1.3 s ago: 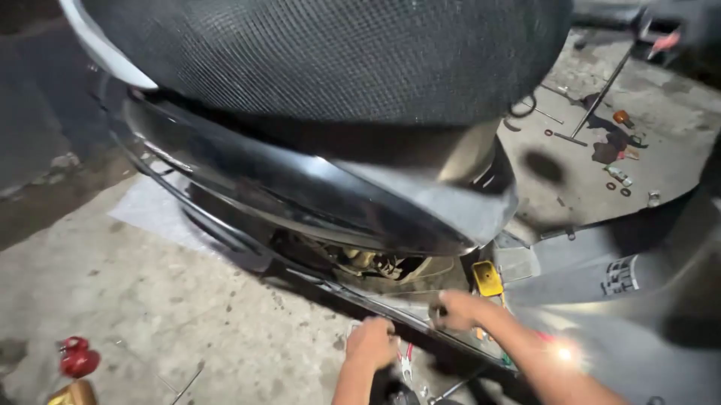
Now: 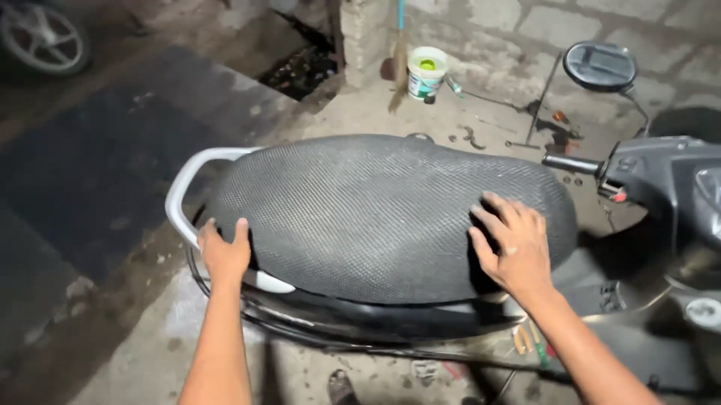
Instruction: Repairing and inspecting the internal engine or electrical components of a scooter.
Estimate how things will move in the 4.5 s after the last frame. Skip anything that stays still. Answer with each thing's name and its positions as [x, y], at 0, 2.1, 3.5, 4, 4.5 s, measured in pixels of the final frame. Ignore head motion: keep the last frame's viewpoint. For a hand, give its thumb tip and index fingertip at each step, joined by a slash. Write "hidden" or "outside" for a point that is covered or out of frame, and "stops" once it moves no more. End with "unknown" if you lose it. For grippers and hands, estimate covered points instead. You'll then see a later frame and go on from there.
black mesh-covered scooter seat: [389, 217] hidden hidden hidden [487, 52]
blue tool pouch with snap button: hidden [374, 171] [383, 184] [367, 154] [269, 132]
left hand: [243, 225]/[216, 221] [333, 231]/[336, 230] [378, 197]/[382, 174] [363, 160]/[363, 147] [282, 144]/[276, 141]

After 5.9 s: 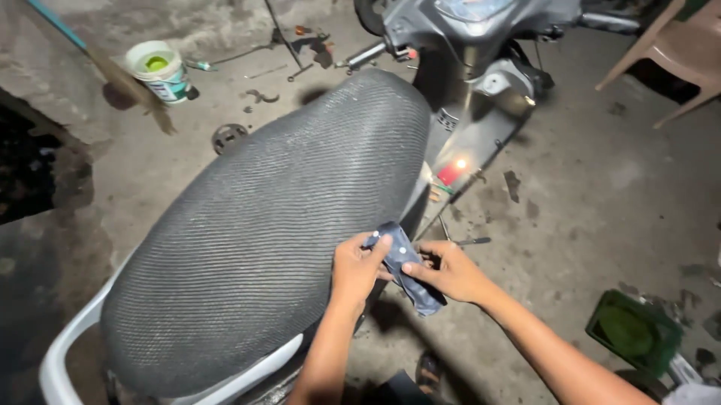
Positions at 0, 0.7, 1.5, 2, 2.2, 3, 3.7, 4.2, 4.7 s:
blue tool pouch with snap button: [406, 267] [418, 278] [422, 281] [417, 303] [441, 275] [469, 272] [499, 267] [491, 265] [503, 274]
bunch of wrenches and screwdriver: hidden hidden [384, 317] [396, 321] [401, 323] [403, 317] [387, 310] [392, 313] [382, 309]
thin metal screwdriver shaft: hidden hidden hidden hidden hidden hidden [411, 282] [416, 287] [383, 271]
left hand: [391, 242]/[391, 240] [382, 253]/[387, 252] [379, 304]/[388, 285] [372, 295]/[394, 308] [380, 300]/[406, 312] [399, 324]/[407, 309] [380, 328]/[385, 307] [385, 332]/[390, 307] [376, 307]/[393, 301]
right hand: [405, 272]/[406, 269] [429, 305]/[420, 272] [463, 255]/[456, 246] [425, 294]/[424, 276] [472, 247]/[466, 244] [511, 251]/[500, 249] [512, 255]/[502, 250] [511, 255]/[498, 251] [552, 244]/[539, 233]

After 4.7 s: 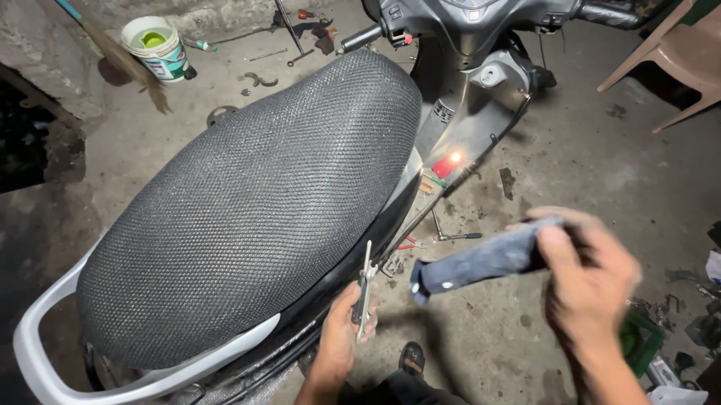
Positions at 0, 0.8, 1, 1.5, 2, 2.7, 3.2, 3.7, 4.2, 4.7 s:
blue tool pouch with snap button: [482, 261] [449, 263] [448, 268] [438, 281] [427, 292] [412, 278] [412, 275] [412, 276] [404, 283] [396, 288]
bunch of wrenches and screwdriver: [364, 295] [383, 282] [379, 272] [394, 262] [394, 273] [347, 312] [340, 303] [343, 308] [345, 302] [348, 296]
thin metal screwdriver shaft: [367, 256] [383, 243] [385, 244] [405, 229] [413, 237] [374, 302] [366, 292] [373, 300] hidden hidden
left hand: [358, 292]/[376, 287] [383, 277]/[395, 275] [400, 285]/[398, 278] [412, 278]/[410, 274] [413, 288]/[406, 285] [349, 324]/[344, 294] [340, 319]/[334, 289] [343, 323]/[344, 292] [346, 315]/[342, 287] [357, 309]/[346, 291]
right hand: [533, 234]/[521, 222] [498, 225]/[490, 219] [488, 244]/[475, 241] [458, 267]/[449, 268] [447, 279]/[435, 272] [441, 267]/[437, 263] [455, 257]/[438, 258] [455, 258]/[437, 260] [443, 262]/[426, 265] [428, 270]/[414, 275]

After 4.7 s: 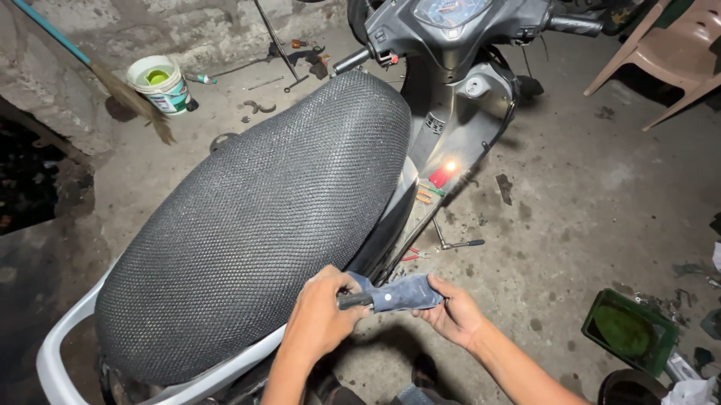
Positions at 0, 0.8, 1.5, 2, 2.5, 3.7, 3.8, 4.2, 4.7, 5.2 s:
blue tool pouch with snap button: [402, 294] [412, 283] [392, 277] [405, 278] [424, 327] [407, 312] [408, 309] [415, 318] [403, 309] [410, 286]
bunch of wrenches and screwdriver: [356, 300] [376, 282] [348, 257] [411, 249] [390, 264] hidden hidden hidden hidden hidden
thin metal screwdriver shaft: hidden hidden hidden hidden hidden [413, 270] [415, 265] [408, 265] [409, 279] [411, 297]
left hand: [365, 312]/[354, 295] [376, 254]/[376, 259] [400, 262]/[399, 263] [425, 270]/[404, 263] [426, 284]/[420, 259] [383, 258]/[420, 266] [385, 257]/[423, 267] [386, 256]/[414, 257] [388, 250]/[414, 261] [397, 276]/[421, 249]
right hand: [431, 274]/[418, 279] [430, 272]/[418, 275] [416, 266]/[399, 272] [401, 258]/[402, 234] [400, 279]/[383, 242] [414, 265]/[414, 256] [415, 257]/[416, 252] [415, 266]/[414, 255] [415, 265]/[406, 239] [459, 300]/[427, 277]

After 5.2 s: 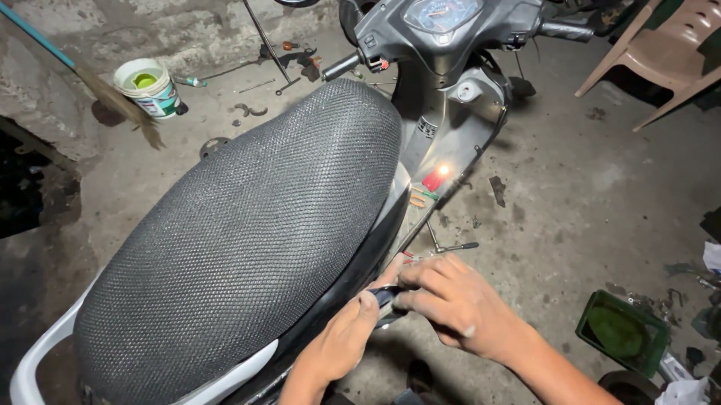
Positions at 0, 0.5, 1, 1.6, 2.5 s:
blue tool pouch with snap button: [385, 301] [378, 305] [371, 297] [365, 210] [277, 260]
bunch of wrenches and screwdriver: hidden hidden [366, 282] [344, 182] hidden
thin metal screwdriver shaft: [385, 312] [385, 335] [391, 267] hidden hidden
left hand: [370, 293]/[398, 261] [353, 295]/[394, 274] [338, 252]/[389, 248] [312, 168]/[360, 154] [242, 234]/[243, 210]
right hand: [435, 315]/[401, 292] [433, 388]/[405, 369] [400, 276]/[389, 256] [380, 204]/[384, 200] [274, 253]/[274, 237]

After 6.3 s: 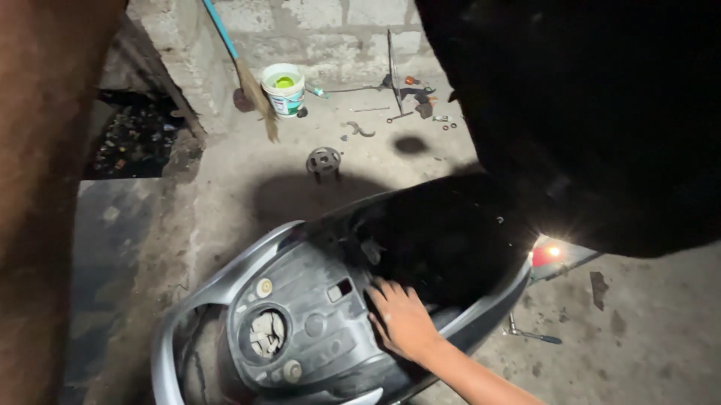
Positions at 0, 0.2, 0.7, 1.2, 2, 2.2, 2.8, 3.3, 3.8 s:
black mesh-covered scooter seat: hidden hidden [375, 221] [392, 260] [394, 264] stops
thin metal screwdriver shaft: hidden hidden hidden hidden [519, 373] [529, 375] [610, 396] [668, 371] outside
right hand: [376, 315]/[370, 281] [408, 316]/[418, 309] [426, 333]/[414, 318] [434, 352]/[421, 328] [512, 374]/[512, 366] [519, 377]/[519, 371] [602, 397]/[599, 394] [660, 369]/[656, 369] outside

